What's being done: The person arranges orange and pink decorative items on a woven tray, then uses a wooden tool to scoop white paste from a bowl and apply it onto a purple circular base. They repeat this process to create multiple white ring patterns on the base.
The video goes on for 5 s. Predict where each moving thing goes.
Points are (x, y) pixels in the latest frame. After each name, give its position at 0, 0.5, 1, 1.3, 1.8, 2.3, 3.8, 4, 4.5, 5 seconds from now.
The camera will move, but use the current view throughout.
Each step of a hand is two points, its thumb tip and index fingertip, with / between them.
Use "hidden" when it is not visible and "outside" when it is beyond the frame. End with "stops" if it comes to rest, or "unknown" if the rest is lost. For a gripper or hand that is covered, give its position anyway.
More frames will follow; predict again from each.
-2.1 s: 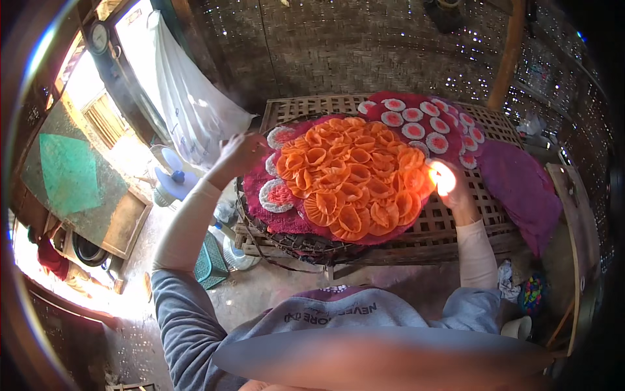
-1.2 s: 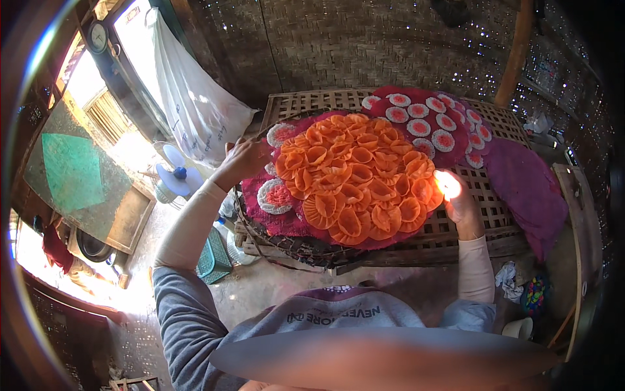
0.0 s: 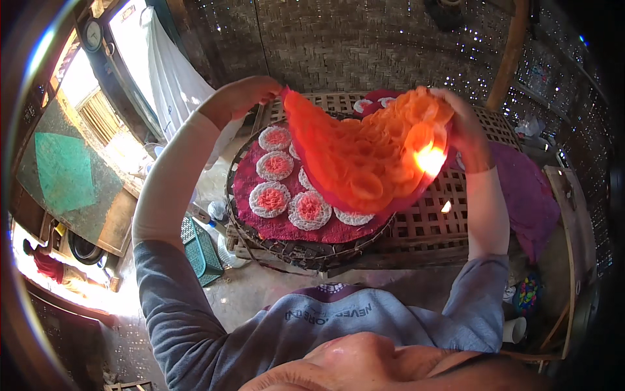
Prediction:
cloth with orange shell crackers: (369, 158) (337, 82) (313, 106) stops
red cloth with ten round crackers: (291, 195) (291, 195) (291, 195) (291, 195) (291, 195) (312, 173) (429, 106) (446, 121) (451, 134) (451, 134)
round woven bamboo tray: (305, 250) (305, 250) (305, 250) (305, 250) (305, 250) (305, 250) (305, 250) (305, 250) (305, 250) (362, 197)
left hand: (280, 88)/(285, 96) (266, 63)/(268, 66) (268, 127)/(267, 127) (248, 119)/(236, 110) (220, 193)/(215, 175) (238, 181)/(233, 170) (377, 73)/(371, 75) (400, 87)/(390, 74) (219, 200)/(191, 187) (244, 238)/(239, 220)
right hand: (437, 92)/(423, 91) (376, 34)/(373, 39) (344, 88)/(342, 92) (351, 92)/(355, 92) (369, 132)/(372, 128) (369, 127)/(372, 128) (461, 69)/(457, 70) (483, 93)/(481, 92) (411, 152)/(407, 144) (390, 148)/(390, 136)

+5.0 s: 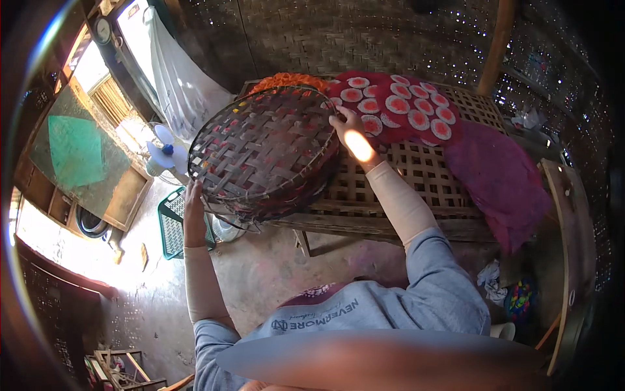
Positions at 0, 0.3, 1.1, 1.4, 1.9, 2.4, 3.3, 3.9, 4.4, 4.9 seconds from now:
purple cloth with round crackers: hidden (264, 150) (264, 150) (264, 150) (264, 150) (264, 150) (264, 150) (274, 144) (315, 103) (410, 99)
round woven bamboo tray: (264, 147) (279, 104) (497, 175) stops
small red cup: hidden hidden (294, 166) (296, 163) (303, 95) (235, 106) (312, 113) (372, 179) stops
small yellow cup: hidden hidden (234, 109) (234, 109) (234, 109) (253, 112) (306, 121) hidden hidden hidden
small orange cup: hidden hidden (211, 166) (211, 166) (211, 166) (211, 166) (311, 128) hidden hidden hidden
left hand: (197, 190)/(197, 177) (175, 136)/(184, 126) (206, 189)/(195, 173) (218, 174)/(201, 152) (228, 177)/(213, 149) (203, 180)/(188, 169) (201, 160)/(203, 158) (204, 157)/(202, 161) (230, 69)/(232, 73) (341, 69)/(332, 62)
right hand: (329, 117)/(336, 108) (367, 83)/(364, 73) (515, 197)/(525, 199) (296, 173)/(292, 144) (301, 110)/(300, 97) (233, 113)/(233, 106) (307, 134)/(302, 107) (332, 123)/(341, 127) (364, 59)/(367, 60) (454, 78)/(457, 79)

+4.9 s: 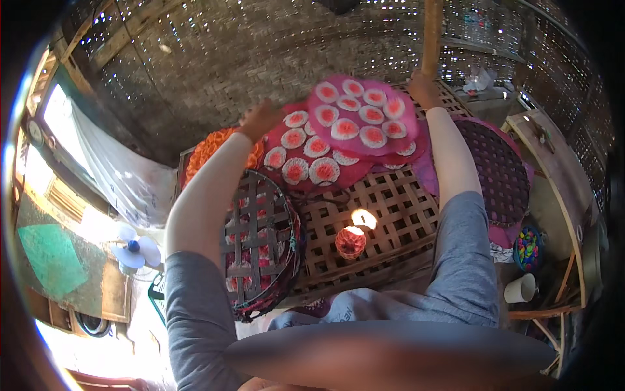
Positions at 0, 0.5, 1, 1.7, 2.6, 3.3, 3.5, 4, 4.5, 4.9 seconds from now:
round woven bamboo tray: (254, 235) (235, 237) (232, 226) (484, 149) (478, 173) stops
small brown cup: hidden hidden hidden (286, 207) (290, 209) (203, 220) (182, 223) (206, 239) (259, 275) (400, 212)
small yellow cup: hidden hidden hidden (217, 184) (217, 184) (218, 179) (180, 234) (203, 255) (253, 283) (395, 218)
small ochre cup: hidden hidden hidden (182, 269) (182, 269) (182, 269) (182, 269) (209, 264) hidden hidden
left hand: (276, 115)/(264, 108) (176, 277)/(160, 267) (164, 264)/(174, 255) (159, 287)/(157, 279) (284, 289)/(259, 256) (192, 280)/(170, 270) (183, 289)/(168, 282) (178, 268)/(174, 262) (183, 254)/(177, 248) (186, 244)/(181, 237)
right hand: (404, 78)/(407, 78) (277, 177)/(288, 174) (272, 164)/(278, 167) (525, 172)/(524, 162) (293, 227)/(278, 200) (219, 183)/(217, 170) (191, 236)/(177, 223) (216, 264)/(193, 242) (273, 285)/(239, 265) (395, 223)/(393, 189)

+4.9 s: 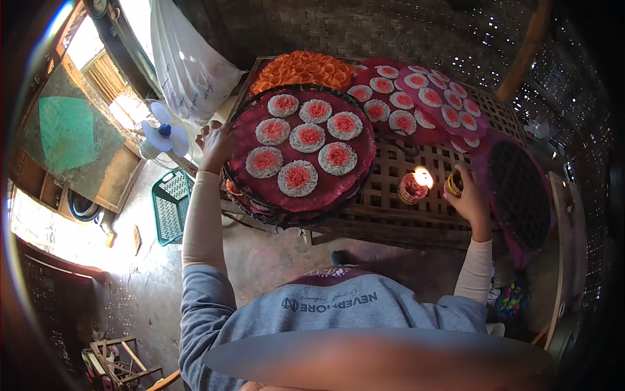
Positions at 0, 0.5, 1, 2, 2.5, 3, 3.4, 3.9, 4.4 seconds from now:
red cloth with eight round crackers: (303, 149) (300, 148) (300, 138) (433, 108) stops
round woven bamboo tray: (273, 209) (273, 209) (273, 209) (273, 209) (292, 146) (514, 127) (517, 184) (517, 190) (517, 190)
small salmon cup: hidden hidden hidden hidden hidden (353, 121) (353, 121) (347, 117) (283, 90)
left hand: (237, 135)/(232, 128) (234, 128)/(232, 125) (233, 110)/(235, 111) (222, 118)/(209, 102) (213, 158)/(214, 149) (204, 151)/(192, 131) (213, 166)/(201, 147) (248, 195)/(240, 174) (226, 205)/(215, 189)
right hand: (447, 191)/(458, 161) (386, 148)/(392, 138) (365, 108)/(369, 108) (379, 115)/(383, 112) (356, 101)/(359, 104) (554, 175)/(554, 168) (542, 201)/(554, 208) (347, 125)/(347, 114) (286, 99)/(284, 85)

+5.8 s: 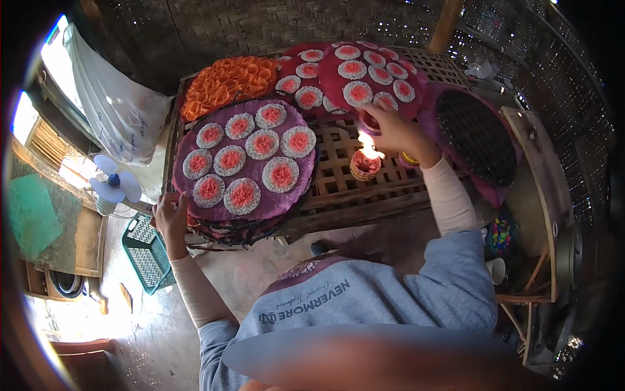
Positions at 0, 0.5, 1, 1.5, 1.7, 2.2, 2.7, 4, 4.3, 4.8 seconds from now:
purple cloth with round crackers: (244, 159) (245, 159) (247, 154) (350, 41) (382, 44) (379, 68) stops
round woven bamboo tray: hidden hidden (305, 111) (305, 111) (305, 111) (305, 111) (234, 158) (478, 137) stops
small salmon cup: (369, 119) (378, 131) (385, 142) (391, 151) stops
small blue cup: hidden hidden hidden hidden hidden hidden (314, 152) (306, 154) (267, 106) (188, 136)
left hand: (185, 196)/(178, 199) (186, 199)/(179, 205) (170, 177)/(171, 185) (264, 25)/(262, 31) (323, 33)/(312, 30) (174, 187)/(161, 176) (178, 206)/(179, 207) (206, 231)/(187, 215) (199, 246)/(180, 235) (208, 248)/(188, 238)
right hand: (364, 138)/(358, 114) (307, 110)/(311, 105) (284, 100)/(288, 98) (394, 15)/(397, 15) (424, 26)/(425, 25) (304, 98)/(306, 96) (288, 85)/(285, 92) (305, 165)/(292, 141) (271, 116)/(259, 97) (192, 142)/(185, 129)

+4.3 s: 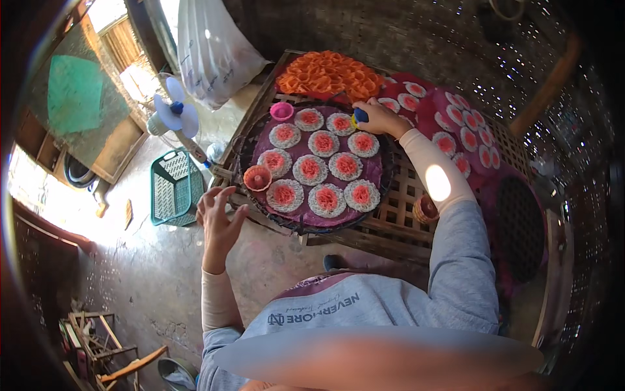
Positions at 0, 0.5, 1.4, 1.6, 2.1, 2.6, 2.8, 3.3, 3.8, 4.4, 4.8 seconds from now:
purple cloth with round crackers: (316, 164) (316, 164) (316, 164) (316, 164) (321, 165) (319, 165) (318, 165) (320, 167) (401, 100) (433, 124) (433, 124)
small blue cup: (360, 115) (276, 105) (442, 115) (489, 170) (482, 225) (485, 226) stops
small yellow cup: (354, 120) (375, 118) (433, 114) (483, 168) hidden hidden hidden hidden hidden hidden hidden
small pink cup: (281, 111) (274, 114) (427, 115) (480, 169) hidden hidden hidden hidden hidden hidden hidden
small orange-red cup: (257, 178) (257, 178) (420, 114) (474, 170) hidden hidden hidden hidden hidden hidden hidden
left hand: (246, 210)/(232, 191) (253, 216)/(238, 199) (255, 168)/(249, 159) (252, 169)/(249, 161) (250, 161)/(247, 156) (252, 167)/(250, 160) (255, 167)/(251, 162) (255, 158)/(255, 154) (339, 57)/(340, 59) (299, 190)/(300, 173) (284, 236)/(287, 234)
right hand: (362, 126)/(357, 104) (279, 113)/(277, 97) (421, 126)/(429, 93) (475, 179)/(484, 152) (474, 234)/(485, 212) (411, 155)/(411, 145) (380, 157)/(385, 155) (375, 145)/(379, 147) (450, 77)/(449, 79) (463, 133)/(465, 127) (369, 224)/(375, 211)

